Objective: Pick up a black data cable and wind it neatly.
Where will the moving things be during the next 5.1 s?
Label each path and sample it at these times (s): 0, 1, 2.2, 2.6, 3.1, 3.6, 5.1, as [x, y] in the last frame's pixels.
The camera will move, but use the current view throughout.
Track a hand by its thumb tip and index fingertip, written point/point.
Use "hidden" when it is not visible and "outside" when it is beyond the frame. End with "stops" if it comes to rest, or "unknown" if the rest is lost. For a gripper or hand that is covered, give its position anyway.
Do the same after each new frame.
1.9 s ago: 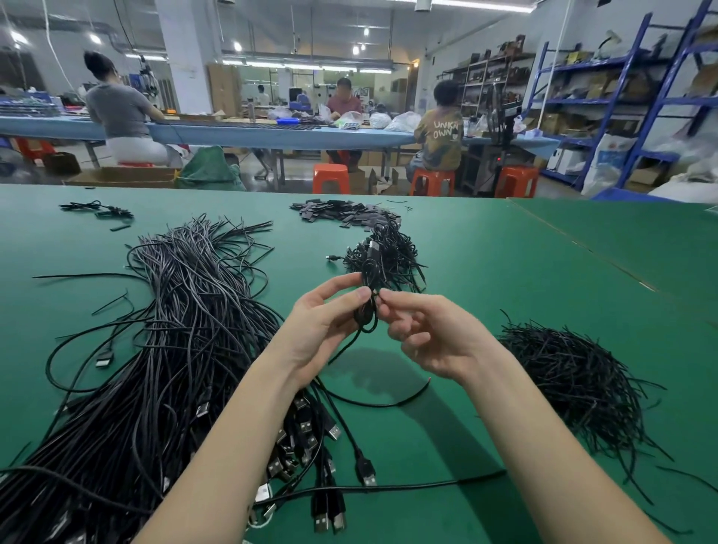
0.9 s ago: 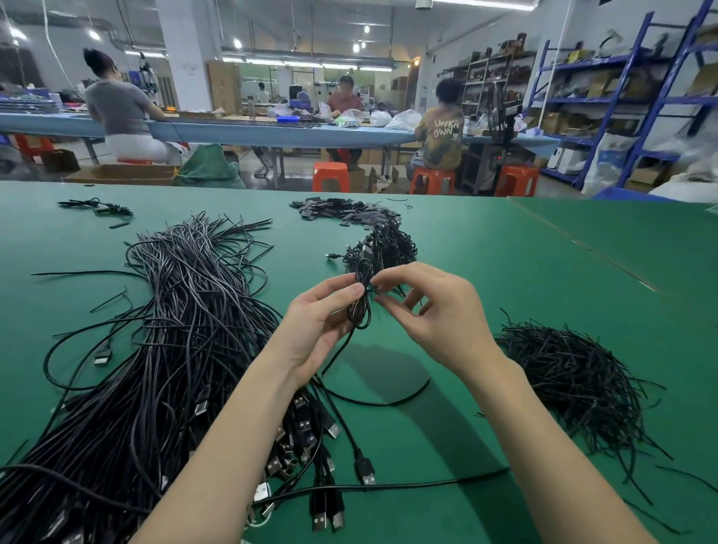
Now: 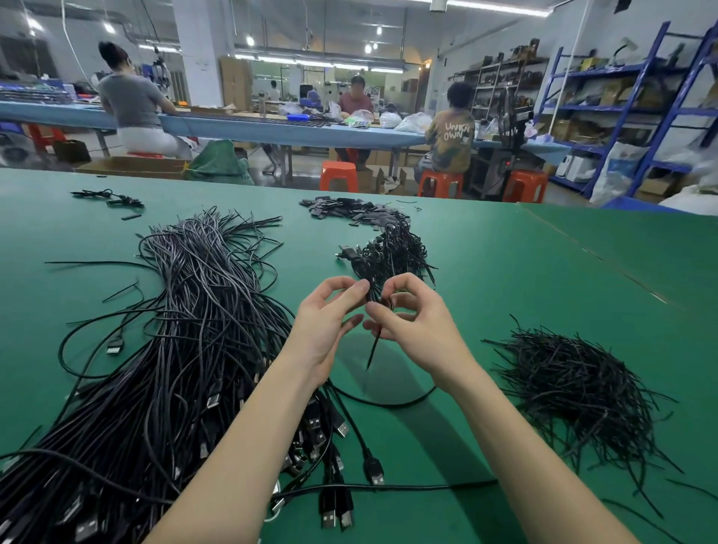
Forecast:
black USB data cable: [377, 294] [371, 255] hidden hidden hidden hidden hidden
black USB data cable: hidden hidden [397, 312] [388, 322] [425, 355] [406, 350] [382, 303]
left hand: [368, 287]/[359, 287] [338, 297]/[338, 296] [401, 316]/[393, 353] [371, 271]/[395, 286] [353, 273]/[373, 283] [397, 282]/[424, 314] [365, 269]/[410, 279]
right hand: [367, 309]/[382, 301] [372, 260]/[374, 250] [407, 301]/[402, 296] [381, 337]/[360, 339] [438, 365]/[411, 376] [449, 333]/[443, 327] [401, 364]/[402, 369]

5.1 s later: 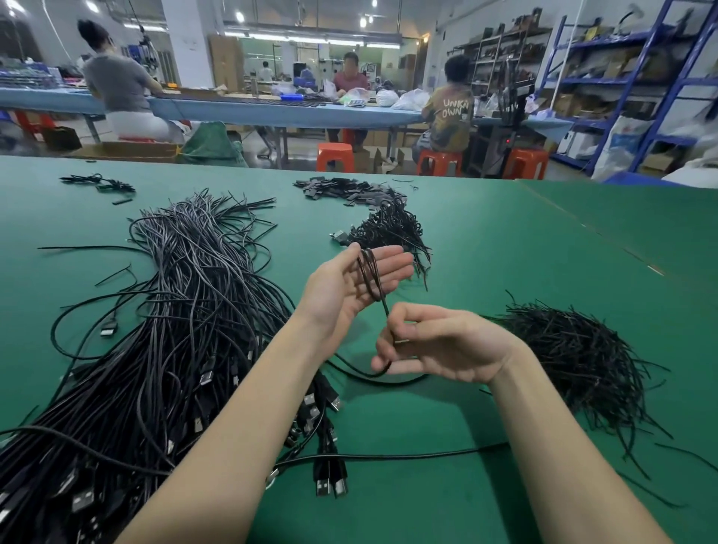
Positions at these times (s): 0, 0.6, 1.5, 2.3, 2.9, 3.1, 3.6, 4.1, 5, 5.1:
black USB data cable: [372, 277] [352, 273] [352, 262] [386, 281] [389, 270] [391, 274] [400, 278] [395, 283] [390, 283] [388, 282]
black twist tie: hidden hidden hidden hidden hidden hidden hidden hidden [450, 304] [424, 280]
left hand: [355, 244]/[401, 254] [349, 240]/[384, 242] [336, 236]/[376, 235] [372, 247]/[377, 271] [383, 266]/[387, 287] [389, 280]/[392, 286] [400, 286]/[403, 293] [380, 288]/[379, 288] [381, 289]/[376, 286] [379, 286]/[374, 284]
right hand: [392, 338]/[392, 341] [413, 349]/[390, 340] [378, 311]/[378, 317] [399, 267]/[382, 263] [402, 263]/[393, 263] [404, 265]/[390, 262] [395, 265]/[405, 289] [430, 271]/[427, 285] [446, 307]/[448, 311] [424, 285]/[428, 288]

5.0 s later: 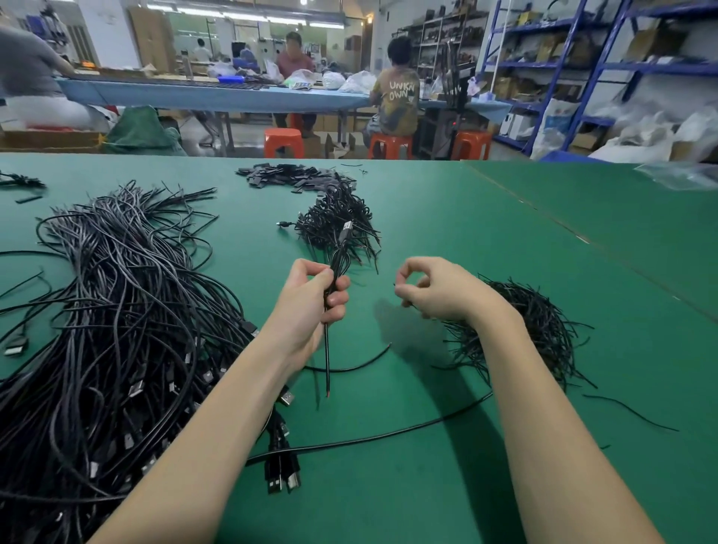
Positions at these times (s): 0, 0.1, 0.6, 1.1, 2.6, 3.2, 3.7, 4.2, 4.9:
black USB data cable: [337, 269] [335, 268] [326, 269] [325, 266] [367, 271] [302, 264] [300, 266] [317, 247] [318, 252]
black twist tie: [398, 285] [370, 263] [323, 269] [322, 272] [358, 256] [313, 247] [310, 244] [321, 237] [323, 248]
left hand: [329, 275]/[323, 273] [326, 273]/[320, 271] [315, 271]/[312, 273] [313, 268]/[316, 274] [358, 272]/[352, 283] [315, 257]/[316, 252] [314, 257]/[314, 248] [318, 241]/[320, 231] [321, 251]/[318, 235]
right hand: [395, 288]/[398, 292] [371, 268]/[375, 270] [348, 270]/[324, 266] [336, 273]/[320, 272] [361, 271]/[349, 256] [329, 260]/[309, 242] [317, 245]/[314, 246] [325, 235]/[329, 235] [329, 249]/[330, 247]

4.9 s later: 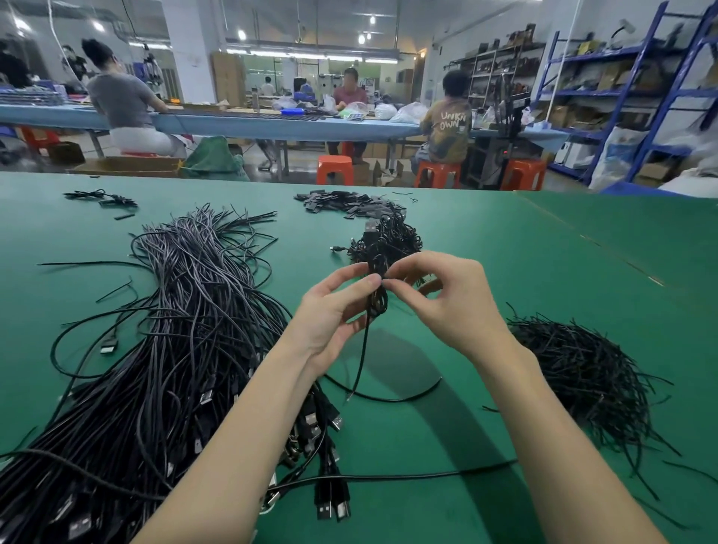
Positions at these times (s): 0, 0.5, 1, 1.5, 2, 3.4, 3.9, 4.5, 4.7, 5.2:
black USB data cable: [376, 283] [373, 289] [375, 294] [368, 289] [377, 292] [367, 294] [374, 296] stops
black twist tie: [381, 279] [381, 283] [383, 294] [378, 285] [382, 293] [376, 288] stops
left hand: [380, 282]/[375, 266] [379, 288]/[376, 277] [382, 296]/[380, 285] [374, 290]/[374, 280] [380, 295]/[378, 281] [375, 290]/[375, 286] [380, 294]/[379, 287] [373, 286]/[374, 279] [375, 287]/[377, 282] [368, 287]/[366, 289]
right hand: [387, 280]/[388, 278] [392, 298]/[390, 277] [390, 295]/[388, 292] [395, 302]/[388, 281] [382, 296]/[386, 299] [390, 301]/[377, 282] [382, 295]/[386, 300] [378, 293]/[389, 283] [385, 298]/[384, 288] [390, 281]/[382, 292]

